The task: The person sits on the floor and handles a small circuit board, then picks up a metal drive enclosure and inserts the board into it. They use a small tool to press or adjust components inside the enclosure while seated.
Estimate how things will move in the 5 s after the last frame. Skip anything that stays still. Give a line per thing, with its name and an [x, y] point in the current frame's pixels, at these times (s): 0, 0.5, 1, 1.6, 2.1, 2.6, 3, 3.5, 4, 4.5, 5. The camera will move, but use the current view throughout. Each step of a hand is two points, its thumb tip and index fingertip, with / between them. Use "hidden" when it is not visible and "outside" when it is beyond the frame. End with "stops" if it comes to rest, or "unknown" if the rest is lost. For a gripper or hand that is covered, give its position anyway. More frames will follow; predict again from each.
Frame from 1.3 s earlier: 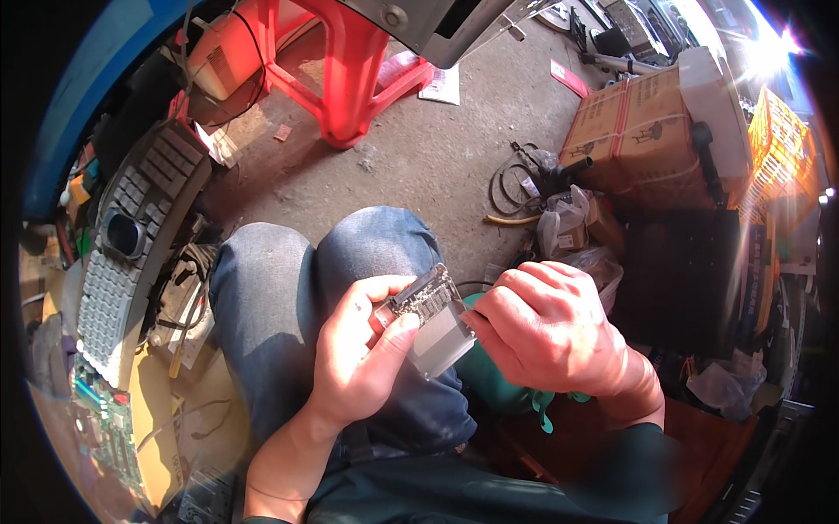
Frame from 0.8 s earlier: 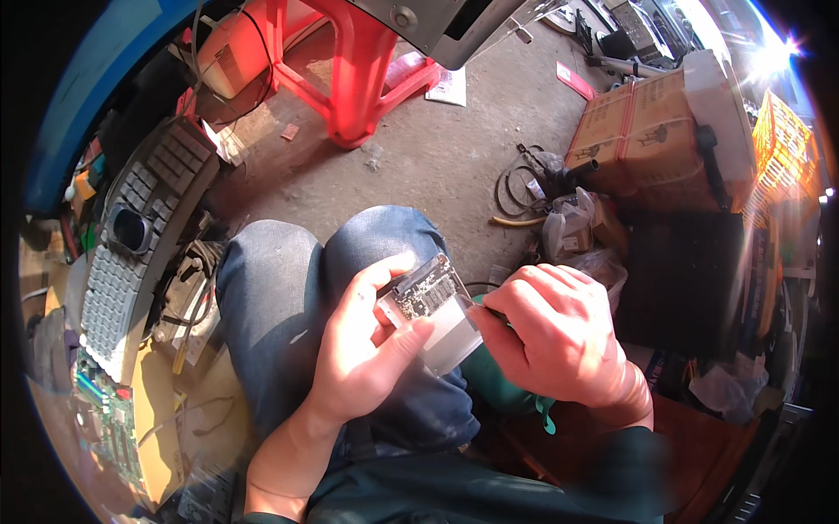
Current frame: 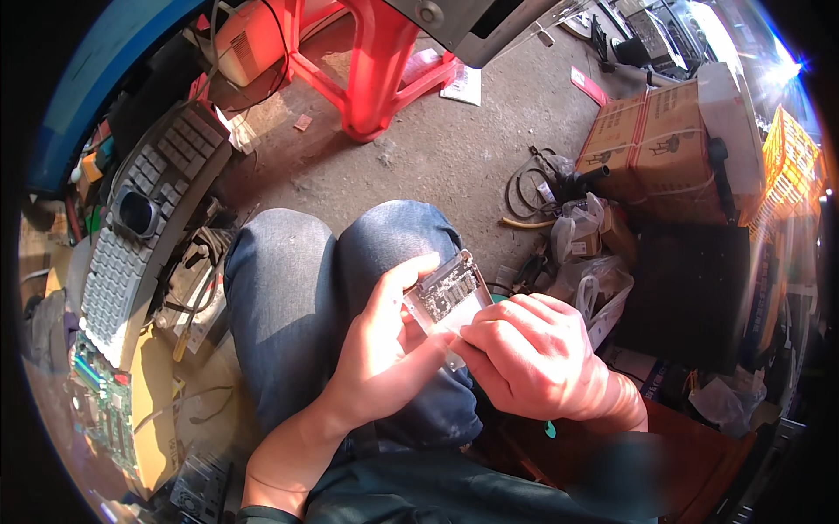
drive enclosure tray with circuit board: [454, 307] [451, 304] [446, 300] [431, 291] [402, 290] [330, 182] [277, 217] [329, 237] [319, 229] [318, 224] [329, 223]
metal drive enclosure cover: hidden hidden hidden outside outside outside [509, 150] [398, 198] [370, 176] [355, 195] [344, 207]
small screwdriver: hidden hidden hidden hidden [634, 217] [612, 161] [594, 125] [444, 193] [432, 208] [415, 211] [406, 226]
left hand: [452, 334]/[435, 264] [452, 331]/[433, 265] [452, 330]/[425, 265] [441, 327]/[411, 263] [382, 295]/[367, 239] [251, 149]/[360, 119] [307, 256]/[322, 156] [398, 290]/[347, 196] [381, 281]/[342, 188] [387, 321]/[330, 187] [381, 337]/[334, 192]
right hand: [471, 345]/[481, 338] [462, 338]/[483, 345] [450, 341]/[482, 347] [439, 343]/[474, 340] [658, 179]/[633, 192] outside/[582, 1] [548, 117]/[573, 166] [409, 189]/[439, 215] [372, 253]/[404, 224] [350, 262]/[381, 206] [335, 281]/[369, 210]

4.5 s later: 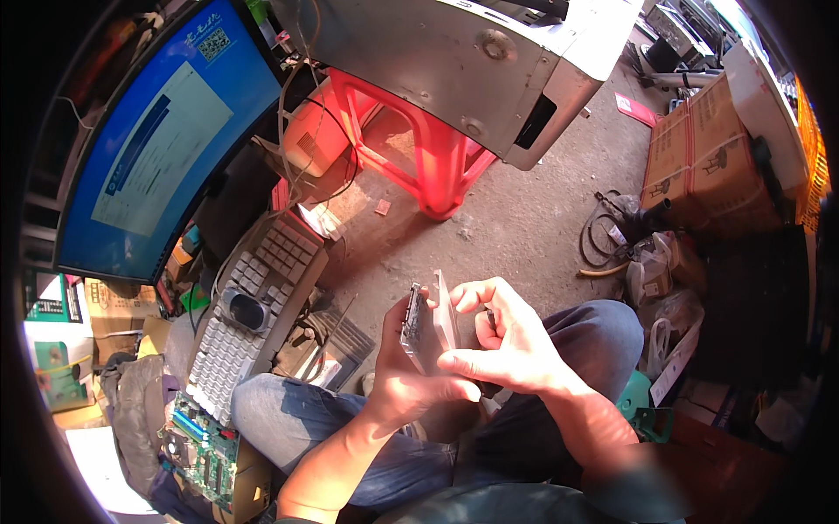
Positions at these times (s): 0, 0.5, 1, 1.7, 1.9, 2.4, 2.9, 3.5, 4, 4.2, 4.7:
drive enclosure tray with circuit board: [417, 330] [426, 329] [428, 324] [379, 365] [380, 364] [385, 358] [388, 353] [389, 354] [384, 338] [402, 314] [447, 312]
metal drive enclosure cover: [444, 318] [437, 324] [434, 323] [385, 360] [385, 359] [392, 355] [394, 350] [395, 351] [387, 333] [400, 306] hidden
small screwdriver: [492, 317] [486, 330] [483, 335] [480, 356] [478, 362] [475, 381] [483, 375] [481, 379] hidden hidden hidden
left hand: [475, 400]/[423, 297] [470, 412]/[426, 298] [476, 420]/[444, 294] [321, 357]/[383, 364] [320, 358]/[386, 364] [397, 354]/[398, 359] [426, 370]/[411, 365] [430, 371]/[412, 362] [346, 332]/[387, 336] [374, 318]/[410, 307] [393, 336]/[441, 328]
right hand: [445, 363]/[465, 313] [435, 376]/[456, 317] [428, 382]/[451, 321] [410, 415]/[420, 373] [406, 412]/[418, 376] [418, 400]/[424, 365] [431, 383]/[442, 374] [430, 377]/[445, 371] [408, 383]/[424, 352] [423, 353]/[439, 334] [467, 325]/[478, 337]

